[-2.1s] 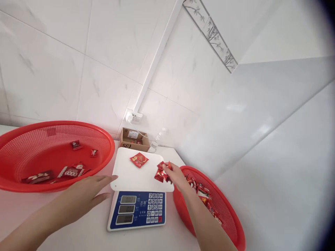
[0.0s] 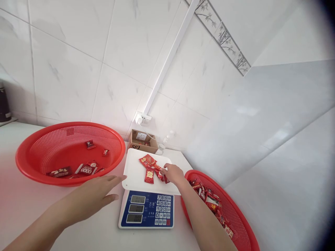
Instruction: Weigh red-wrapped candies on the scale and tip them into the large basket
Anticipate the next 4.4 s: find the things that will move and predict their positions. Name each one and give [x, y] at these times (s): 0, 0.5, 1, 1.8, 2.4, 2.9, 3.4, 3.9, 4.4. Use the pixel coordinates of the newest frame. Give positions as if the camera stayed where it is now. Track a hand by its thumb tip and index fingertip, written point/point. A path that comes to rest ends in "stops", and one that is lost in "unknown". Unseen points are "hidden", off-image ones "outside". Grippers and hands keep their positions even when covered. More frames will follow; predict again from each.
dark red candy with white lettering: hidden hidden [175, 187] outside outside [141, 231] [139, 176] [140, 172] [140, 172]
left hand: [117, 194]/[125, 177] [116, 195]/[125, 179] [118, 194]/[126, 177] outside [142, 248]/outside [143, 231]/[141, 235] [142, 174]/[140, 177] [144, 168]/[141, 169] [123, 231]/[110, 246]
right hand: [161, 168]/[163, 169] [147, 171]/[146, 164] [171, 172]/[168, 171] [152, 221]/[143, 219] [150, 223]/[137, 224] [150, 228]/[147, 233] [164, 225]/[157, 222] [171, 232]/[164, 229] [169, 228]/[162, 226]

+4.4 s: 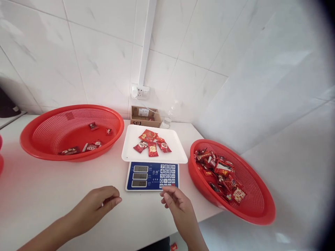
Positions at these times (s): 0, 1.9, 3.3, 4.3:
left hand: [121, 195]/[114, 205] [121, 200]/[120, 206] [120, 196]/[119, 203] [144, 148]/[153, 143]
right hand: [165, 192]/[161, 189] [210, 165]/[211, 168] [185, 181]/[183, 180] [183, 183]/[177, 182]

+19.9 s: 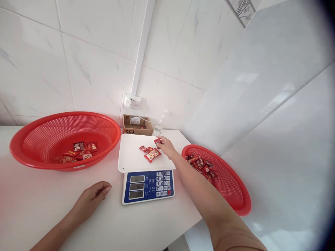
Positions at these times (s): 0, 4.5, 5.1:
red candy with gold picture: hidden [193, 144] [158, 141]
right hand: [158, 145]/[156, 136] [189, 149]/[191, 144] [154, 147]/[156, 142]

